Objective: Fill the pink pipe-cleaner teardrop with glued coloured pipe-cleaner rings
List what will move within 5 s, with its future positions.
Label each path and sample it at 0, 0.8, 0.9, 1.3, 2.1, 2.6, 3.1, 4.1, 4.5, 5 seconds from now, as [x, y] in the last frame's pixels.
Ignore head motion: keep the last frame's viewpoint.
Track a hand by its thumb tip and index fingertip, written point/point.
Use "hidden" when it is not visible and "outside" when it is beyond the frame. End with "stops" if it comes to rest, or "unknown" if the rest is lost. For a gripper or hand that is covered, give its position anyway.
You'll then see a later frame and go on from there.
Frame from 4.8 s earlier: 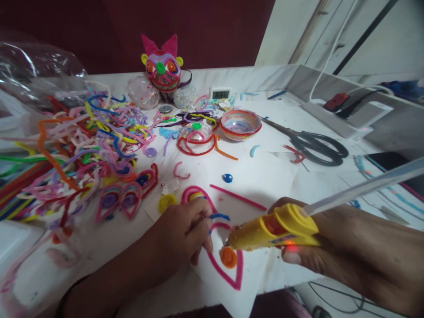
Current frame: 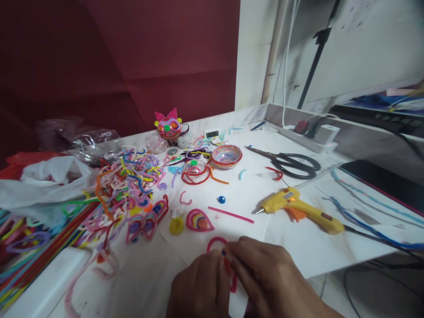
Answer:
left hand: [216, 261]/[224, 259] [207, 264]/[216, 258] [208, 265]/[218, 257] [214, 265]/[222, 253] [216, 269]/[223, 255] [216, 269]/[223, 254] [215, 267]/[222, 254] [217, 273]/[223, 261] [218, 273]/[224, 265] [215, 269]/[224, 269]
right hand: [230, 256]/[228, 278] [229, 250]/[231, 269] [228, 250]/[228, 266] [226, 252]/[225, 266] [233, 255]/[225, 267] [242, 259]/[234, 273] [242, 260]/[235, 274] [239, 271]/[232, 278] [240, 284]/[229, 277] [237, 265]/[238, 280]

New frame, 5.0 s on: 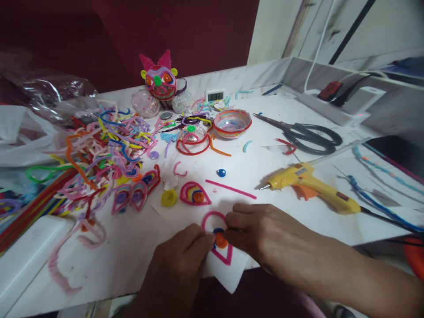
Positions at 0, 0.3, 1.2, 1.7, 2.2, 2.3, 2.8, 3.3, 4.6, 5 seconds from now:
left hand: [209, 244]/[218, 243] [209, 239]/[217, 241] [211, 238]/[215, 242] [211, 237]/[215, 244] [209, 237]/[213, 245] [209, 237]/[213, 246] [211, 234]/[215, 244] [211, 237]/[215, 244] [210, 237]/[215, 234] [208, 240]/[211, 248]
right hand: [233, 241]/[232, 255] [232, 236]/[234, 252] [237, 235]/[233, 253] [236, 236]/[237, 254] [232, 238]/[234, 256] [231, 237]/[234, 256] [231, 236]/[238, 255] [230, 233]/[238, 252] [224, 234]/[227, 250] [235, 238]/[215, 247]

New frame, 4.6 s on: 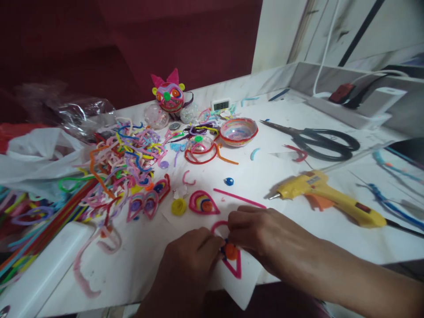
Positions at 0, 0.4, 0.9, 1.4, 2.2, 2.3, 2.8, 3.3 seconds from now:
short blue pipe-cleaner piece: [226, 242] [227, 242] [227, 242] [228, 241] [233, 243] stops
left hand: [219, 247]/[224, 244] [218, 250]/[221, 259] [219, 248]/[225, 250] [219, 246]/[224, 248] [213, 245]/[228, 247] [214, 245]/[228, 248] [216, 244]/[233, 246] [215, 245]/[244, 244]
right hand: [233, 244]/[237, 261] [245, 249]/[224, 258] [238, 246]/[237, 261] [240, 242]/[237, 258] [257, 246]/[250, 260] [264, 249]/[254, 262] [348, 247]/[327, 240] [308, 283]/[290, 273]

